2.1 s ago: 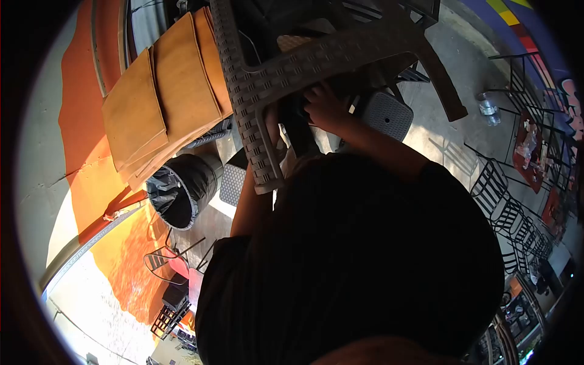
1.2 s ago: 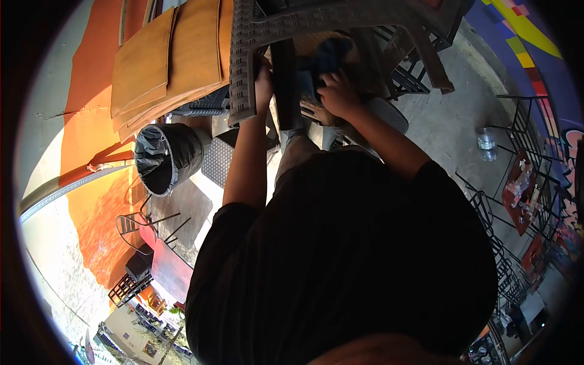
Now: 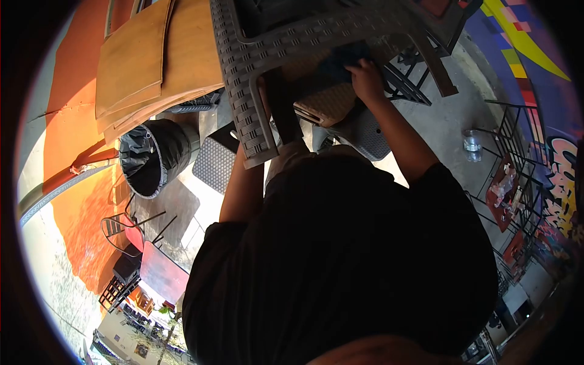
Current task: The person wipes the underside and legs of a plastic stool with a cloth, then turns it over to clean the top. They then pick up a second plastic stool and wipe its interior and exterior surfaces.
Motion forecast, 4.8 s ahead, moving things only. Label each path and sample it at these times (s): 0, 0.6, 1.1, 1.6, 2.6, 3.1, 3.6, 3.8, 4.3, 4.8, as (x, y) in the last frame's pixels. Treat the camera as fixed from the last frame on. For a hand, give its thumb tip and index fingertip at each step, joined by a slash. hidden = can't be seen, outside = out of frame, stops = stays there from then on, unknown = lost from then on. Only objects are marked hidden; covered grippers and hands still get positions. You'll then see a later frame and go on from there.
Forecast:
dark blue cloth: (343, 60) (341, 59) (320, 63) (327, 63) (325, 73) (323, 63) (320, 61) (316, 64) (332, 60) (337, 69)
right hand: (349, 75)/(342, 66) (347, 77)/(341, 65) (298, 101)/(289, 89) (320, 87)/(316, 74) (334, 88)/(330, 77) (299, 97)/(295, 83) (300, 94)/(299, 86) (290, 98)/(284, 87) (315, 82)/(319, 70) (343, 88)/(338, 79)

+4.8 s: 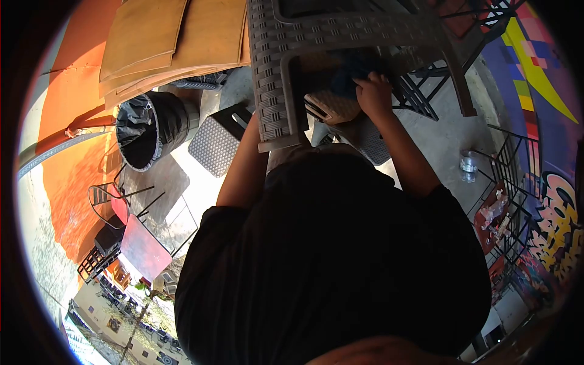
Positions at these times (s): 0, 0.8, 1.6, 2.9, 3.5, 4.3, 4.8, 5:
dark blue cloth: (356, 69) (364, 73) (460, 132) hidden (427, 146) (381, 147) (405, 169) (399, 168)
left hand: (284, 64)/(281, 60) (290, 67)/(286, 65) (290, 109)/(304, 104) (338, 115)/(306, 63) (240, 76)/(240, 69) (370, 158)/(369, 148) (405, 198)/(406, 192) (410, 207)/(411, 199)
right hand: (359, 88)/(356, 79) (363, 92)/(368, 81) (473, 136)/(476, 132) (406, 113)/(408, 109) (447, 146)/(446, 132) (398, 166)/(395, 161) (393, 178)/(385, 169) (394, 164)/(388, 157)

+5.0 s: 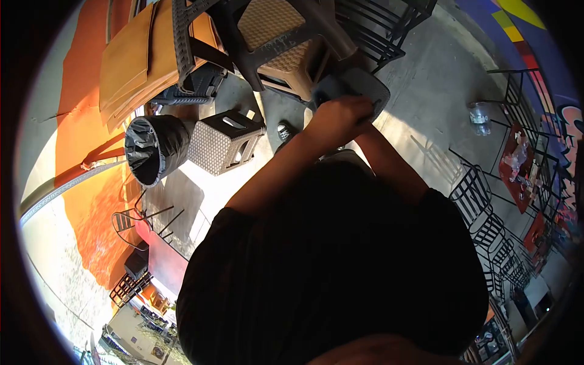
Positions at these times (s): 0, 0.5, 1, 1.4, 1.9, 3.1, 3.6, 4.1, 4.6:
dark blue cloth: (342, 89) (339, 61) (306, 52) (281, 56) (282, 44) (280, 40) (282, 49) (292, 50) (274, 44)
left hand: (366, 124)/(363, 114) (281, 118)/(280, 108) (226, 67)/(218, 49) (229, 60)/(225, 44) (227, 63)/(226, 52) (226, 64)/(216, 44) (225, 64)/(214, 43) (225, 66)/(215, 45) (228, 65)/(221, 49)
right hand: (344, 92)/(336, 88) (322, 53)/(323, 46) (299, 42)/(304, 35) (275, 60)/(279, 42) (267, 58)/(270, 47) (258, 61)/(263, 49) (272, 52)/(280, 40) (297, 38)/(305, 27) (247, 69)/(253, 56)

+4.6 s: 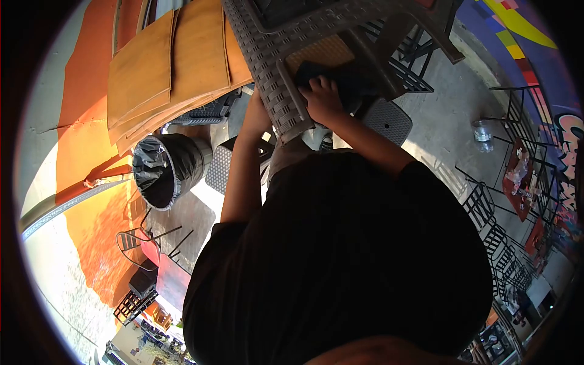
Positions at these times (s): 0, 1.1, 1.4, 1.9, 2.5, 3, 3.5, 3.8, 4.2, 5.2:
dark blue cloth: (327, 80) (329, 80) (334, 81) (332, 77) (326, 81) (346, 73) (345, 76) (342, 72) (340, 83) (333, 86)
right hand: (298, 104)/(303, 90) (310, 92)/(305, 82) (333, 76)/(333, 69) (308, 91)/(306, 79) (302, 104)/(301, 88) (330, 78)/(335, 66) (339, 73)/(344, 59) (326, 92)/(327, 79) (338, 88)/(337, 80) (329, 93)/(327, 84)

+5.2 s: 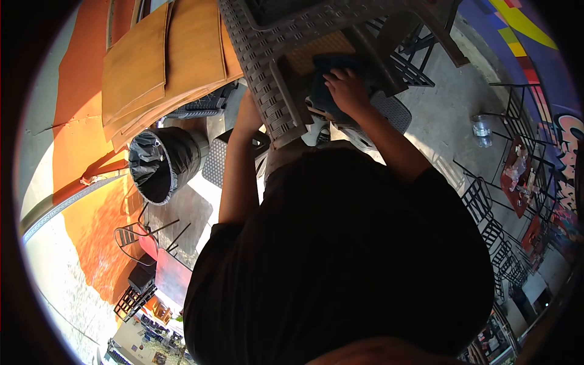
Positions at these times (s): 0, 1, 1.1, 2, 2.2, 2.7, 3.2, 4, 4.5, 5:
dark blue cloth: (332, 78) (329, 80) (338, 85) (333, 78) (346, 81) (335, 77) (369, 80) (309, 71) (307, 73) (323, 83)
left hand: (279, 98)/(272, 81) (281, 97)/(274, 78) (280, 98)/(273, 79) (279, 98)/(275, 82) (279, 98)/(273, 80) (276, 109)/(269, 85) (273, 111)/(267, 84) (280, 100)/(264, 81) (279, 105)/(294, 98) (285, 109)/(294, 100)
right hand: (327, 86)/(326, 76) (325, 98)/(321, 85) (345, 90)/(343, 77) (323, 101)/(320, 86) (352, 80)/(353, 68) (326, 94)/(323, 83) (389, 79)/(382, 68) (283, 91)/(278, 81) (281, 90)/(276, 81) (304, 127)/(295, 116)

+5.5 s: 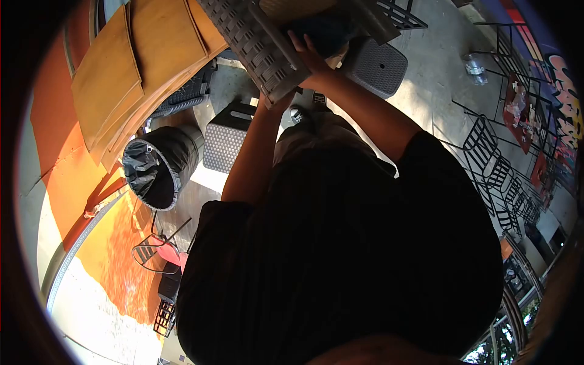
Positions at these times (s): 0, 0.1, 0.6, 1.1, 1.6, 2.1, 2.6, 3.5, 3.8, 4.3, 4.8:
dark blue cloth: (321, 35) (322, 33) (320, 39) (338, 39) (308, 36) (302, 34) (305, 17) (315, 33) (286, 13) outside (265, 3)
left hand: (269, 66)/(287, 56) (268, 65)/(286, 56) (284, 70)/(293, 62) (268, 64)/(281, 56) (262, 72)/(272, 63) (267, 76)/(271, 68) (239, 80)/(233, 67) (225, 30)/(230, 25) stops
right hand: (284, 66)/(280, 59) (280, 59)/(274, 51) (304, 94)/(299, 85) (362, 40)/(356, 32) (288, 65)/(282, 56) (300, 58)/(292, 49) (333, 6)/(319, 4) (274, 55)/(262, 41) (255, 37)/(248, 28) (230, 4)/outside (265, 41)/(259, 36)

